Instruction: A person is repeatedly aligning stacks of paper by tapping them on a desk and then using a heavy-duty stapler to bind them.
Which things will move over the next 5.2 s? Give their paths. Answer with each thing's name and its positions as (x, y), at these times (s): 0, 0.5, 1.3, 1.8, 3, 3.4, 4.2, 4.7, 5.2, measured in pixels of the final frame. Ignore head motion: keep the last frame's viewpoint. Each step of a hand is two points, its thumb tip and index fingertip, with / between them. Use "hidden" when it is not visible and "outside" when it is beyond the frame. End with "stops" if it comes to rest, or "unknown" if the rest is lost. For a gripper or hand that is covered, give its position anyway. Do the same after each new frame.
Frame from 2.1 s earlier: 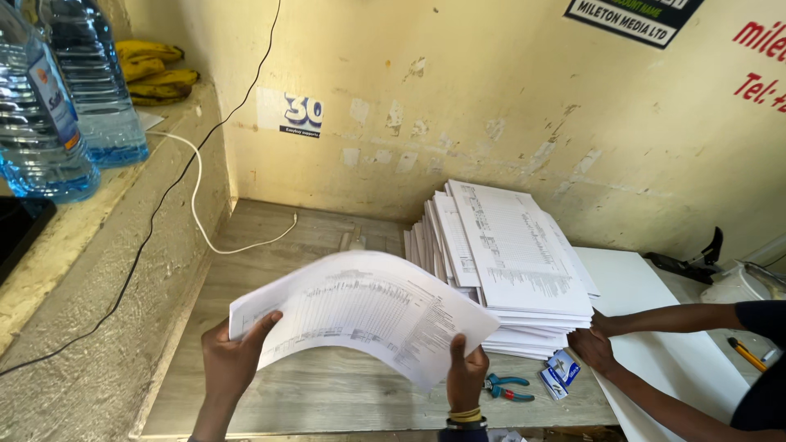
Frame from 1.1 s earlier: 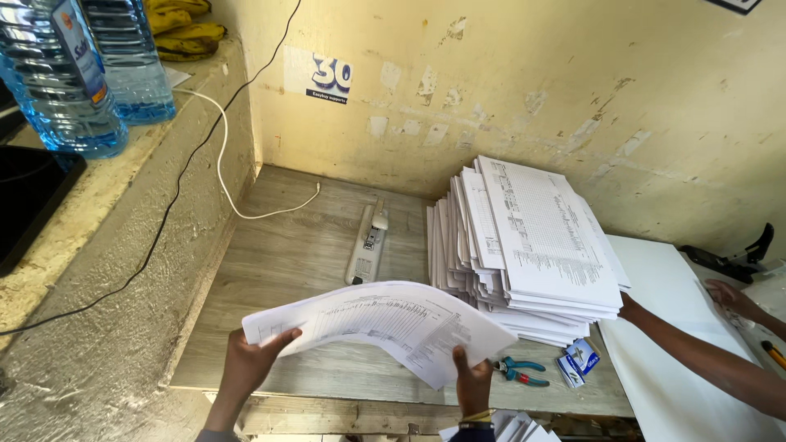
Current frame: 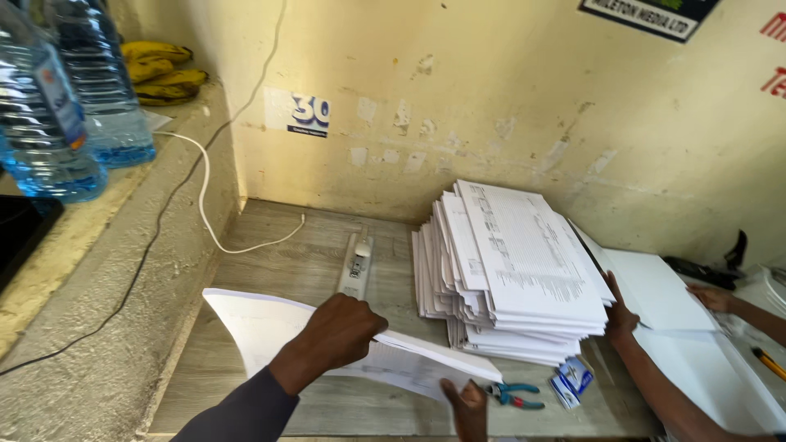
sheaf of printed forms: (362, 354) (379, 308) (370, 316) (376, 295) (398, 327) (389, 327) (383, 315) (394, 302) (388, 312)
left hand: (351, 331)/(355, 339) (326, 297)/(286, 324) (314, 330)/(307, 325) (319, 311)/(313, 306) (330, 348)/(324, 339) (328, 330)/(322, 339) (326, 322)/(322, 324) (332, 306)/(327, 312) (327, 327)/(322, 323)
right hand: (443, 381)/(444, 382) (443, 331)/(444, 319) (411, 352)/(409, 346) (419, 336)/(417, 332) (412, 363)/(406, 363) (436, 349)/(430, 351) (417, 347)/(416, 343) (427, 337)/(422, 342) (414, 351)/(411, 347)

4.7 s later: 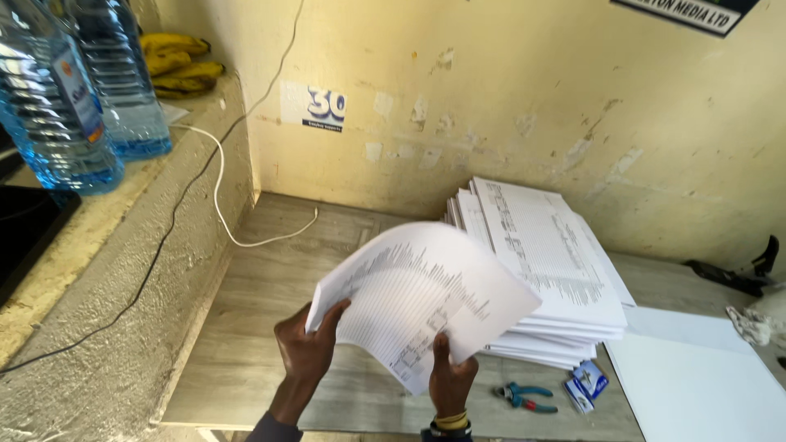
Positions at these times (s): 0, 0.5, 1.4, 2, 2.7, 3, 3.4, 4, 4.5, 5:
sheaf of printed forms: (408, 301) (401, 309) (405, 320) (389, 310) (404, 309) (379, 349) (380, 302) (375, 339) (383, 319) (372, 343)
left hand: (344, 304)/(339, 310) (339, 324)/(334, 319) (338, 331)/(336, 335) (334, 321)/(329, 318) (285, 315)/(257, 295) (288, 323)/(291, 319) (285, 308)/(280, 323) (289, 330)/(269, 297) (299, 308)/(294, 297) (289, 332)/(283, 329)
right hand: (440, 337)/(434, 342) (426, 350)/(423, 345) (421, 354)/(416, 357) (446, 272)/(461, 268) (501, 247)/(539, 255) (502, 343)/(506, 361) (484, 346)/(476, 338) (467, 367)/(463, 371) (487, 346)/(486, 336) (463, 361)/(460, 367)

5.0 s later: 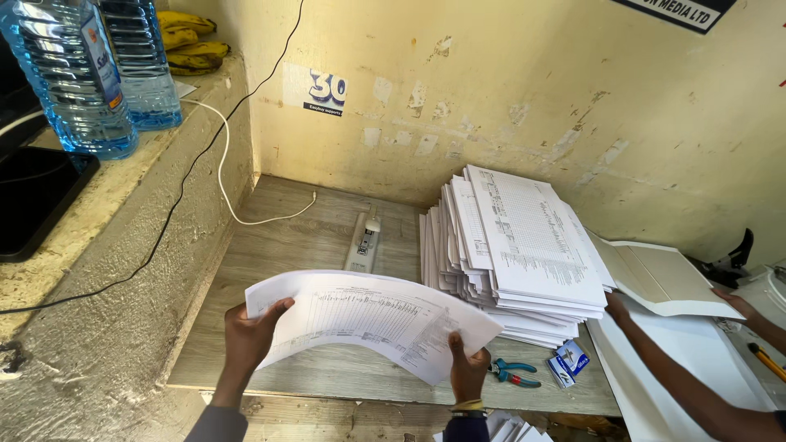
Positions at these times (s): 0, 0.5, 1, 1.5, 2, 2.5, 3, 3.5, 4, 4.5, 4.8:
sheaf of printed forms: (368, 316) (363, 317) (363, 324) (362, 328) (387, 285) (404, 264) (388, 291) (394, 270) (391, 296) (393, 293) (395, 275)
left hand: (291, 302)/(286, 299) (288, 313)/(281, 309) (280, 301)/(279, 291) (389, 307)/(389, 299) (380, 267)/(380, 270) (339, 261)/(335, 249) (327, 308)/(321, 310) (339, 278)/(336, 287) (333, 310)/(326, 311) (336, 290)/(331, 290) (338, 270)/(339, 268)
right hand: (453, 335)/(450, 341) (443, 339)/(444, 340) (441, 346)/(441, 356) (439, 347)/(441, 348) (455, 349)/(454, 313) (439, 302)/(434, 296) (421, 331)/(414, 339) (429, 303)/(425, 302) (421, 329)/(417, 339) (429, 317)/(426, 318) (431, 306)/(433, 298)

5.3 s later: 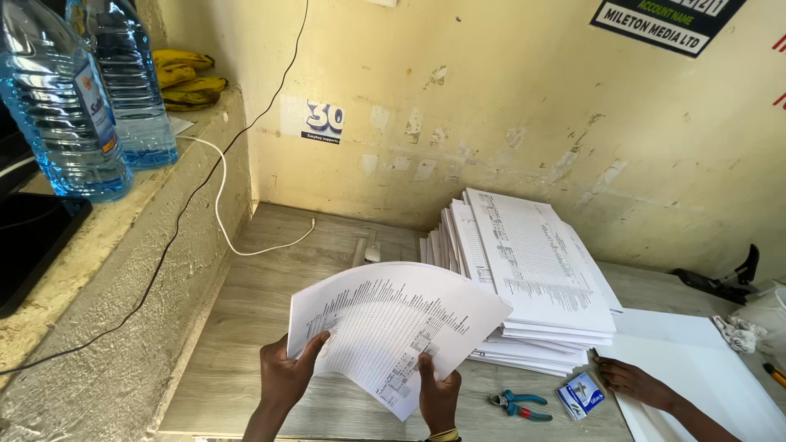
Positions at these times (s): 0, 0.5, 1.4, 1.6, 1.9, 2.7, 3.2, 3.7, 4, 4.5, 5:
sheaf of printed forms: (388, 329) (394, 315) (372, 307) (362, 318) (393, 307) (375, 345) (379, 319) (370, 349) (376, 328) (363, 348) (367, 350)
left hand: (325, 338)/(320, 347) (332, 324)/(318, 345) (328, 328)/(331, 326) (316, 337)/(308, 328) (291, 323)/(280, 290) (304, 343)/(293, 340) (315, 311)/(298, 337) (297, 352)/(289, 349) (301, 323)/(295, 328) (288, 353)/(279, 348) (288, 325)/(294, 304)
right hand: (422, 356)/(418, 354) (428, 346)/(427, 343) (366, 268)/(387, 257) (380, 272)/(381, 267) (511, 256)/(517, 262) (462, 372)/(466, 370) (455, 356)/(455, 352) (452, 386)/(463, 372) (456, 361)/(461, 353) (435, 386)/(446, 372) (436, 382)/(442, 374)

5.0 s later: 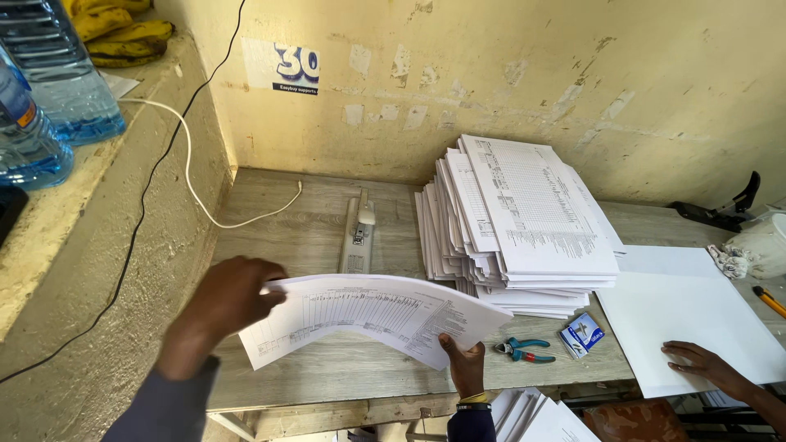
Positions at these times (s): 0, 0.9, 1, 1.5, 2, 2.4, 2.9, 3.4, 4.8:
sheaf of printed forms: (368, 313) (381, 289) (392, 276) (399, 258) (377, 289) (396, 258) (389, 286) (382, 284) (394, 294)
left hand: (282, 298)/(287, 276) (400, 275)/(383, 280) (392, 260)/(387, 256) (331, 266)/(332, 274) (316, 305)/(310, 300) (329, 277)/(324, 296) (334, 292)/(325, 287) (333, 284)/(322, 279) (334, 316)/(328, 314)
right hand: (441, 336)/(446, 327) (471, 322)/(484, 305) (481, 323)/(486, 284) (463, 287)/(468, 263) (433, 313)/(427, 309) (449, 298)/(448, 282) (424, 321)/(422, 314) (429, 305)/(428, 298) (421, 331)/(423, 321)

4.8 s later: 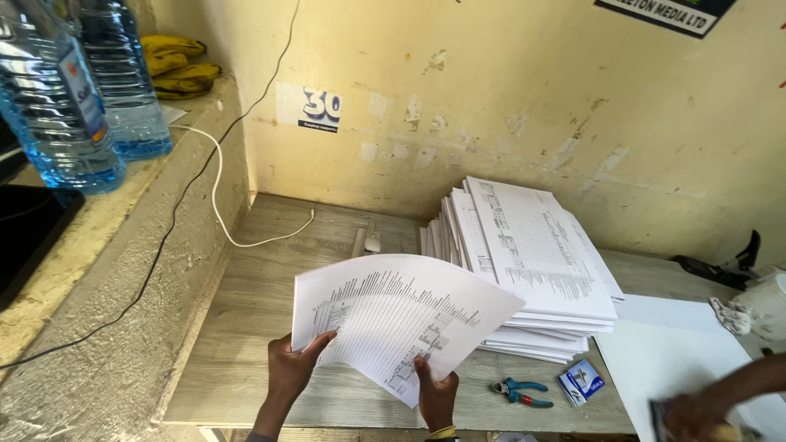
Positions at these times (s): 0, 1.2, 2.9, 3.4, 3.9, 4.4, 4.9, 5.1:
sheaf of printed forms: (393, 319) (375, 321) (282, 355) (296, 359) (299, 354) (292, 370) stops
beige heavy-duty stapler: (367, 242) (367, 242) (367, 242) (367, 242) (361, 251) (378, 283) (389, 276) (389, 276)
left hand: (334, 335)/(329, 333) (394, 301)/(401, 271) unknown
right hand: (417, 359)/(420, 351) (410, 358)/(407, 356) (261, 295)/(257, 292) (268, 301)/(249, 274) (372, 259)/(363, 257) (385, 291)/(374, 281) (404, 323)/(395, 342) (389, 324)/(386, 332)

